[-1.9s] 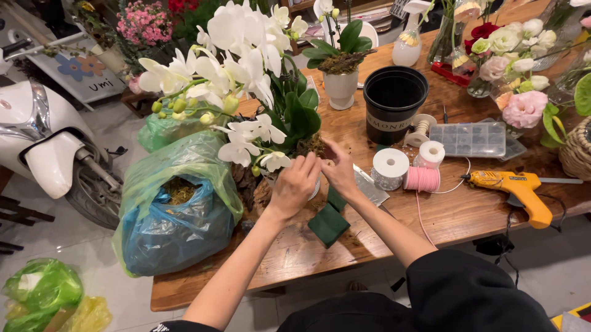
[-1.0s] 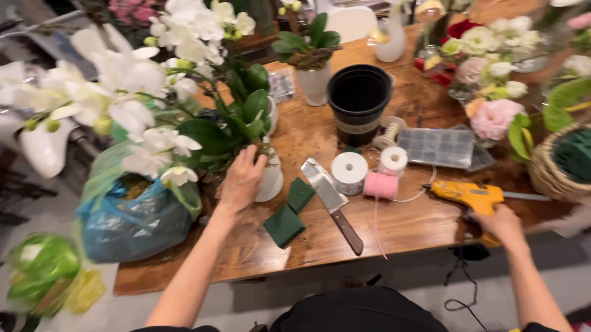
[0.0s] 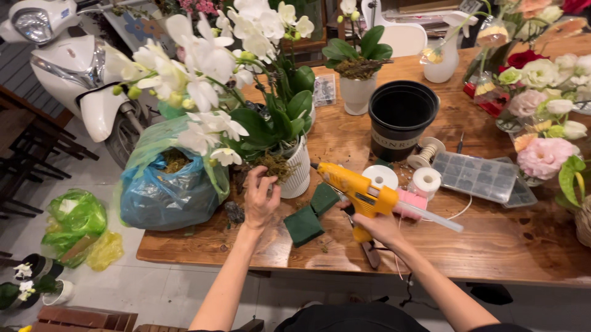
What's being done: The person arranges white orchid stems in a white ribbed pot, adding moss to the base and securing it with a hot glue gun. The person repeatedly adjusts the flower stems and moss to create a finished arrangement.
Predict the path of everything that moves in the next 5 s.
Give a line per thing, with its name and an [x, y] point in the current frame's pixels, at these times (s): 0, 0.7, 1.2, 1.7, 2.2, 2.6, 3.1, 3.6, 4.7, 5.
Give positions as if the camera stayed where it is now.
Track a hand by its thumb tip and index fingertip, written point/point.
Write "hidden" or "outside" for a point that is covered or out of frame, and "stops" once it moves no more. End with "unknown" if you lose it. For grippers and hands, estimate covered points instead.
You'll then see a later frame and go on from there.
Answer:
yellow hot glue gun: [366, 193] [340, 180] [340, 175] [343, 172] [348, 166] [342, 176] [360, 171] [385, 173] [400, 182] [403, 181]
brownish-green moss clump: [274, 166] [276, 166] [276, 165] [277, 165] [278, 165] [279, 165] [283, 161] [284, 153] [276, 156] [272, 156]
left hand: [273, 184]/[275, 182] [277, 185]/[278, 184] [277, 186]/[279, 186] [280, 183]/[282, 183] [281, 184]/[282, 183] [281, 185]/[283, 184] [295, 175]/[298, 171] [298, 163]/[300, 165] [303, 162]/[303, 162] [308, 155]/[303, 152]
right hand: [347, 218]/[353, 206] [331, 210]/[326, 199] [334, 205]/[329, 197] [335, 202]/[332, 193] [337, 195]/[339, 188] [334, 204]/[335, 195] [346, 196]/[354, 186] [360, 194]/[368, 179] [382, 205]/[391, 192] [385, 204]/[394, 191]

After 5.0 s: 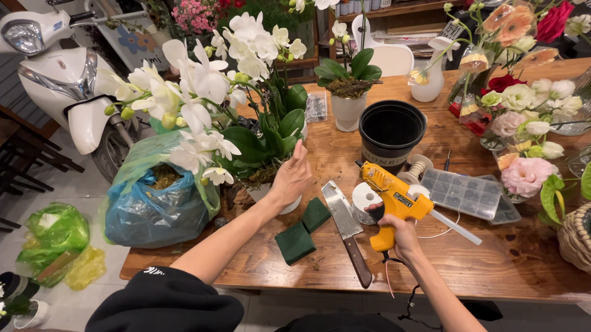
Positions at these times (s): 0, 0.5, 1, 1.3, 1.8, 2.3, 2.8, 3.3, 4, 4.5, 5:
yellow hot glue gun: [398, 198] [399, 201] [415, 206] [408, 207] [408, 206] [411, 209] [414, 208] [416, 208] [379, 180] [337, 160] [339, 174]
brownish-green moss clump: [268, 172] [270, 174] [284, 168] [272, 174] [272, 174] [272, 174] [272, 174] [272, 174] [272, 174] [272, 174] hidden
left hand: [303, 171]/[299, 168] [310, 163]/[308, 155] [274, 183]/[279, 176] [276, 194]/[285, 193] [303, 196]/[309, 195] [306, 184]/[313, 179] [303, 171]/[302, 172] [318, 182]/[327, 174] [279, 210]/[289, 204] [282, 203]/[286, 190] [276, 200]/[284, 190]
right hand: [380, 221]/[389, 207] [380, 221]/[390, 207] [399, 227]/[400, 220] [393, 227]/[397, 217] [392, 229]/[398, 222] [393, 230]/[398, 224] [395, 230]/[400, 228] [399, 233]/[403, 223] [366, 208]/[362, 193] [326, 177]/[317, 163] [324, 199]/[323, 180]

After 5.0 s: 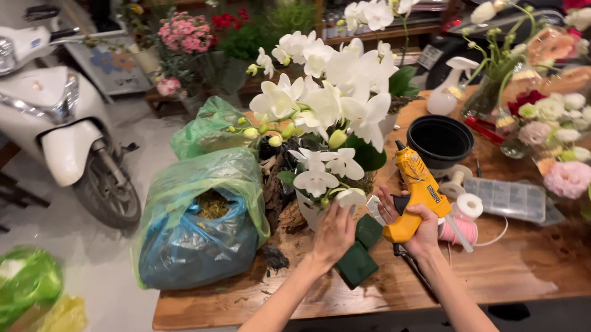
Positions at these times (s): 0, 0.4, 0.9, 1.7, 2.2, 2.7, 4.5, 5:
yellow hot glue gun: [423, 187] [428, 205] [408, 249] [414, 251] [383, 257] [392, 255] hidden [263, 219]
white orchid in white ribbed pot: [331, 175] [321, 186] stops
small moss tuft: hidden hidden hidden [231, 204] [204, 174] hidden [212, 190] [205, 184]
left hand: [349, 219]/[356, 208] [311, 221]/[317, 211] [219, 219]/[217, 218] [226, 219]/[233, 206] [200, 182]/[214, 177] [227, 197]/[227, 190] [210, 182]/[212, 183] [223, 205]/[223, 201]
right hand: [408, 214]/[404, 194] [410, 225]/[410, 211] [396, 271]/[392, 260] [401, 276]/[395, 262] [378, 286]/[369, 277] [382, 283]/[374, 271] unknown

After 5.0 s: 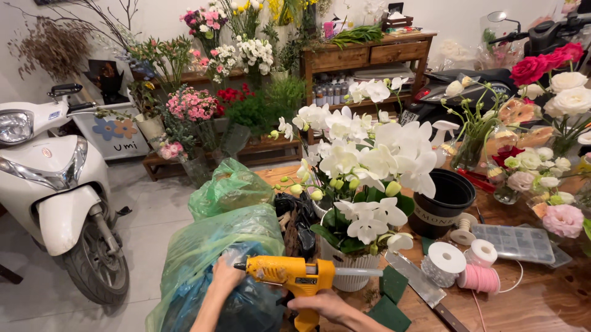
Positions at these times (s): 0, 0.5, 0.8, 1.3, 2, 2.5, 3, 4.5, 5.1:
yellow hot glue gun: [297, 275] [364, 293] [452, 300] [469, 281] [473, 267] [480, 269] [490, 272] outside [570, 302]
white orchid in white ribbed pot: [353, 242] [353, 242] [353, 242] [364, 228] [369, 225] [374, 225] [374, 225] [360, 229] [361, 232]
small moss tuft: [237, 242] [238, 231] [341, 256] [366, 245] [397, 231] [401, 230] [399, 228] hidden hidden
left hand: [247, 264]/[246, 261] [260, 231]/[258, 238] [361, 258]/[357, 262] [389, 240]/[391, 232] [404, 250]/[392, 234] [411, 250]/[405, 239] [396, 231]/[395, 228] [426, 249]/[403, 225] [436, 254]/[414, 223]
right hand: [291, 301]/[284, 290] [358, 330]/[352, 319] [434, 328]/[432, 316] [457, 308]/[452, 297] [470, 295]/[463, 286] [477, 297]/[470, 288] [486, 299]/[479, 289] [569, 309]/[563, 309] [552, 302]/outside

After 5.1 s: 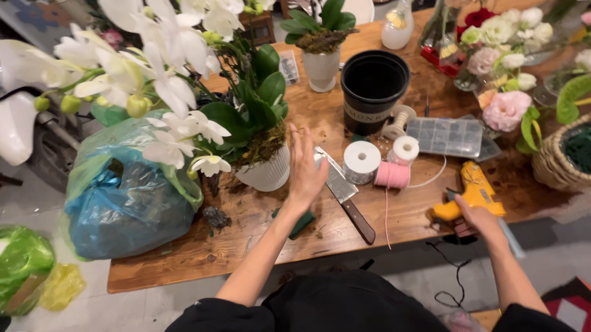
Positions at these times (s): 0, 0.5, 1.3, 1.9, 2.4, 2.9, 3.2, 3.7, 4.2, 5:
yellow hot glue gun: [477, 196] [454, 203] stops
white orchid in white ribbed pot: [257, 138] [257, 138] [243, 148] [242, 149] [242, 149] [257, 141] [268, 132] [271, 127] stops
left hand: [326, 161]/[305, 128] [303, 181]/[312, 169] [249, 188]/[253, 172] [248, 191]/[250, 169] [209, 180]/[208, 171] [230, 185]/[223, 155] [246, 193]/[243, 165] [219, 185]/[226, 182] [143, 179]/[132, 164] [131, 154]/[127, 145]
right hand: [457, 197]/[457, 230] [332, 175]/[331, 169] [281, 163]/[293, 145] [258, 160]/[265, 167] [282, 169]/[296, 160] [280, 165]/[290, 154] [291, 131]/[294, 127] [305, 141]/[304, 143] [125, 203]/[110, 201] [143, 171]/[148, 170]

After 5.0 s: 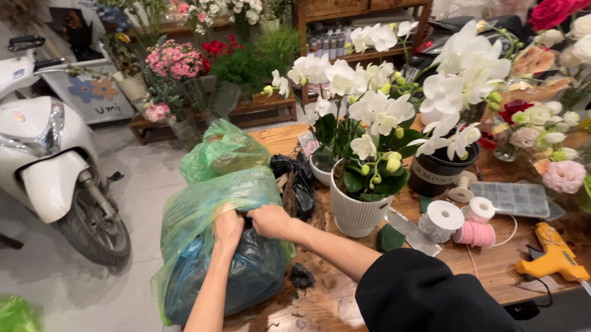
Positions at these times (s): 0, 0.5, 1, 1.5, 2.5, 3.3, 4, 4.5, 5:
large green moss clump: hidden [242, 212] [239, 212] [245, 210] [247, 217] [319, 189] [301, 123] [327, 151] hidden
left hand: [231, 207]/[223, 199] [244, 224]/[240, 226] [240, 227]/[231, 234] [241, 220]/[242, 213] [251, 243]/[248, 238] [327, 201]/[319, 196] [314, 120]/[308, 109] [335, 165]/[329, 151] [353, 159]/[356, 154]
right hand: [249, 223]/[250, 222] [248, 220]/[249, 211] [248, 207]/[250, 207] [252, 220]/[246, 207] [259, 206]/[253, 207] [332, 200]/[331, 194] [394, 209]/[383, 208] [415, 172]/[409, 177] [411, 168]/[405, 178]

